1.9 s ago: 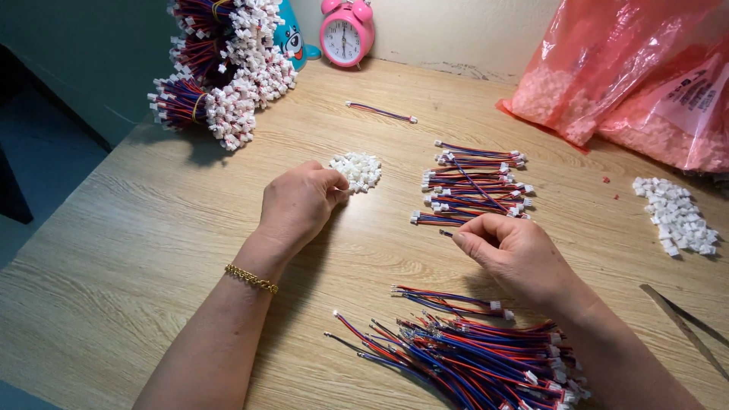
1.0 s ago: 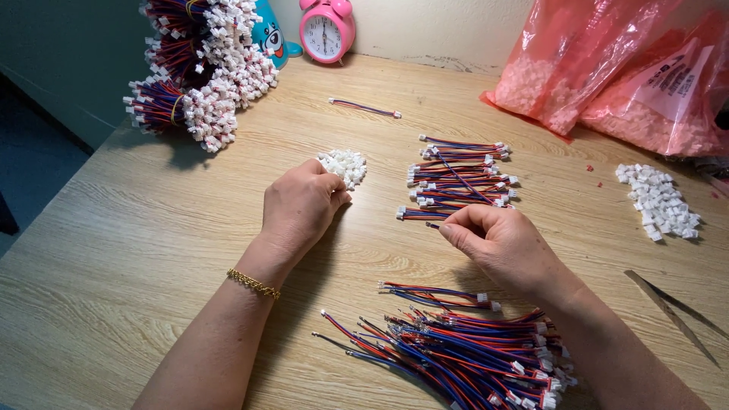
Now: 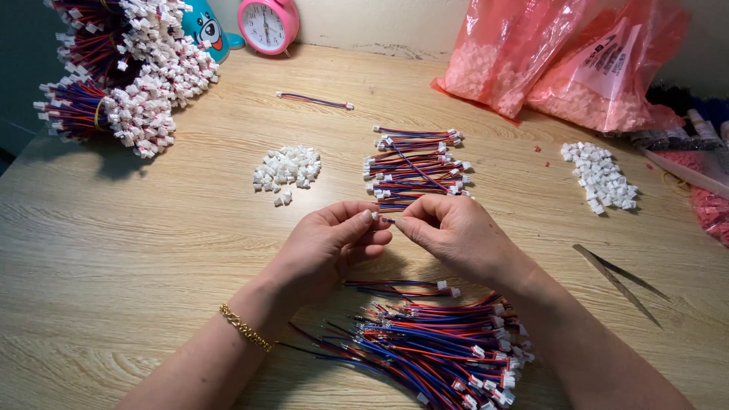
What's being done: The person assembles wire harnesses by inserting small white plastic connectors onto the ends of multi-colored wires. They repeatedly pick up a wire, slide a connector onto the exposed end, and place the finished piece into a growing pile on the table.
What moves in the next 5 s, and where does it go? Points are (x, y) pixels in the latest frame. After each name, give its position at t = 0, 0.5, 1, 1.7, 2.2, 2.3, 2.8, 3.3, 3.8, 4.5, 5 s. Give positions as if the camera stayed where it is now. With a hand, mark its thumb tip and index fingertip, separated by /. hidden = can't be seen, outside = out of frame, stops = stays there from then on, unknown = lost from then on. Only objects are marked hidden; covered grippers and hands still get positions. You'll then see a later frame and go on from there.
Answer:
small white plastic connector: (375, 215) (381, 221) (384, 222) (385, 227) (382, 221) (384, 222) (386, 225) (386, 219) (387, 219) (381, 212) (379, 215)
left hand: (371, 213)/(379, 211) (375, 217)/(381, 216) (377, 219)/(384, 217) (380, 224)/(385, 222) (380, 219)/(385, 216) (381, 220)/(385, 218) (382, 223)/(388, 221) (382, 216)/(388, 212) (384, 216)/(390, 212) (373, 208)/(380, 210) (373, 212)/(380, 211)
right hand: (403, 223)/(400, 231) (403, 222)/(400, 230) (402, 223)/(402, 231) (402, 225)/(399, 237) (400, 222)/(396, 234) (397, 225)/(395, 235) (394, 223)/(392, 237) (391, 224)/(390, 229) (397, 220)/(392, 223) (391, 214)/(400, 216) (403, 216)/(401, 216)

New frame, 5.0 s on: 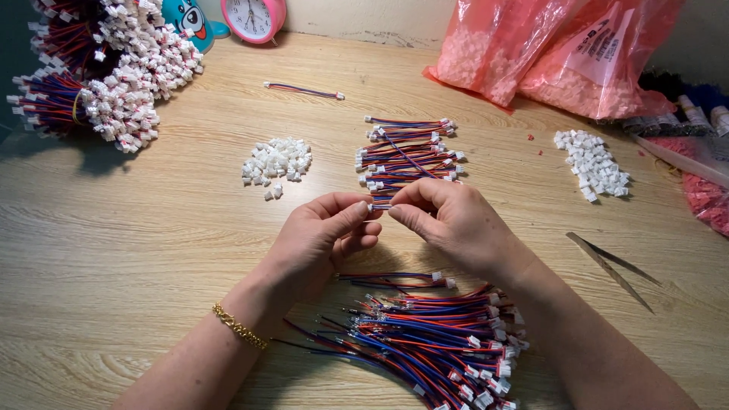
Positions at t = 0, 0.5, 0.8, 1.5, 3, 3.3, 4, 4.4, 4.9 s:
red and blue wire harness: (384, 206) (386, 220) (386, 226) (382, 216) (374, 202) (375, 205) (396, 210) (387, 209) (387, 209)
small white plastic connector: (370, 206) (375, 217) (377, 222) (377, 214) (369, 203) (370, 205) (362, 201) (350, 195) (350, 195)
red and blue wire harness: (388, 276) (388, 276) (388, 276) (388, 276) (388, 276) (388, 276) (388, 276) (416, 253) (415, 230)
left hand: (364, 203)/(371, 203) (370, 212)/(379, 208) (372, 218)/(379, 212) (372, 211)/(380, 206) (364, 197)/(370, 200) (366, 200)/(373, 201) (361, 196)/(363, 170) (397, 237)/(410, 222) (404, 229)/(409, 227)
right hand: (395, 207)/(392, 207) (395, 222)/(394, 227) (395, 226)/(393, 230) (389, 222)/(388, 227) (374, 205)/(390, 207) (371, 208)/(388, 210) (431, 250)/(427, 239) (431, 251)/(432, 256) (418, 227)/(421, 234)

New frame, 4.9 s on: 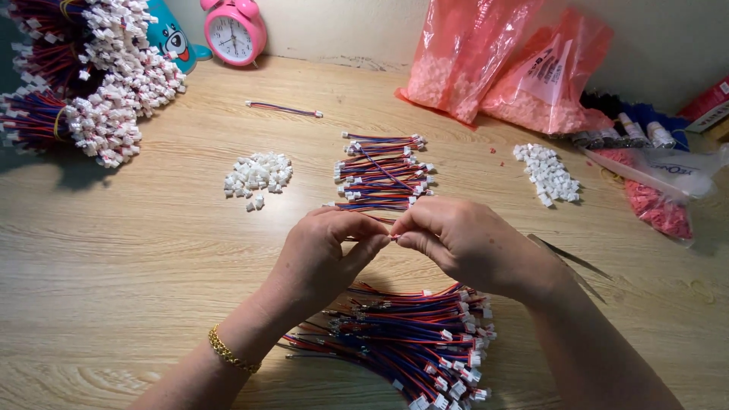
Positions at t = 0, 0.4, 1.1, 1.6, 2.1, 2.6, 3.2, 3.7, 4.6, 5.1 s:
red and blue wire harness: (393, 237) (386, 237) (380, 227) (376, 231) (357, 235) (355, 229) (354, 224) (355, 221) stops
left hand: (383, 237)/(387, 235) (379, 239)/(384, 242) (335, 224)/(338, 229) (338, 226)/(338, 234) (347, 230)/(345, 238) (338, 226)/(342, 222) (343, 226)/(349, 230) (342, 221)/(349, 223) (345, 218)/(348, 219) (344, 214)/(348, 219)
right hand: (396, 235)/(399, 241) (386, 241)/(389, 243) (423, 230)/(418, 232) (415, 231)/(418, 242) (364, 239)/(360, 242) (371, 234)/(371, 243) (365, 229)/(363, 232) (368, 224)/(367, 231) (366, 218)/(366, 221) (366, 221)/(361, 221)

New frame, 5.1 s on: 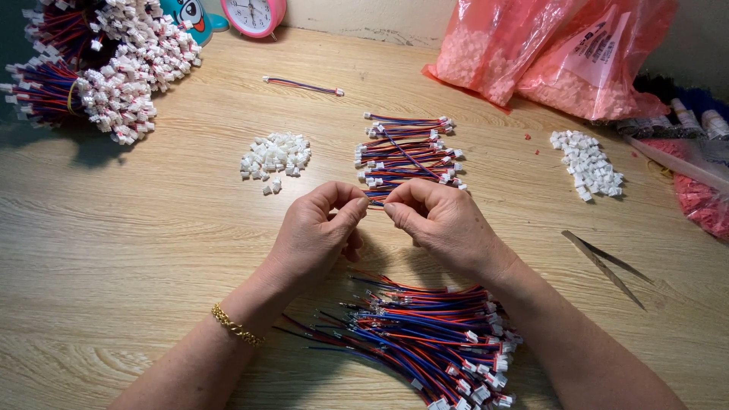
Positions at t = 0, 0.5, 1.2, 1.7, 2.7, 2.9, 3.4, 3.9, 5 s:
red and blue wire harness: (376, 204) (381, 207) (379, 209) (376, 202) (379, 205) (379, 204) (379, 207) (382, 210) (386, 216)
small white plastic connector: hidden hidden hidden hidden hidden hidden hidden (264, 176) (375, 214)
left hand: (366, 200)/(370, 205) (369, 206)/(372, 210) (372, 209)/(372, 211) (367, 202)/(368, 212) (370, 203)/(374, 200) (371, 202)/(373, 202) (374, 206)/(375, 210) (256, 184)/(261, 171) (368, 212)/(372, 204)
right hand: (389, 208)/(384, 208) (391, 206)/(388, 208) (391, 214)/(383, 216) (384, 209)/(381, 211) (389, 205)/(384, 209) (389, 204)/(382, 209) (388, 208)/(382, 213) (397, 210)/(390, 218) (397, 219)/(395, 227)

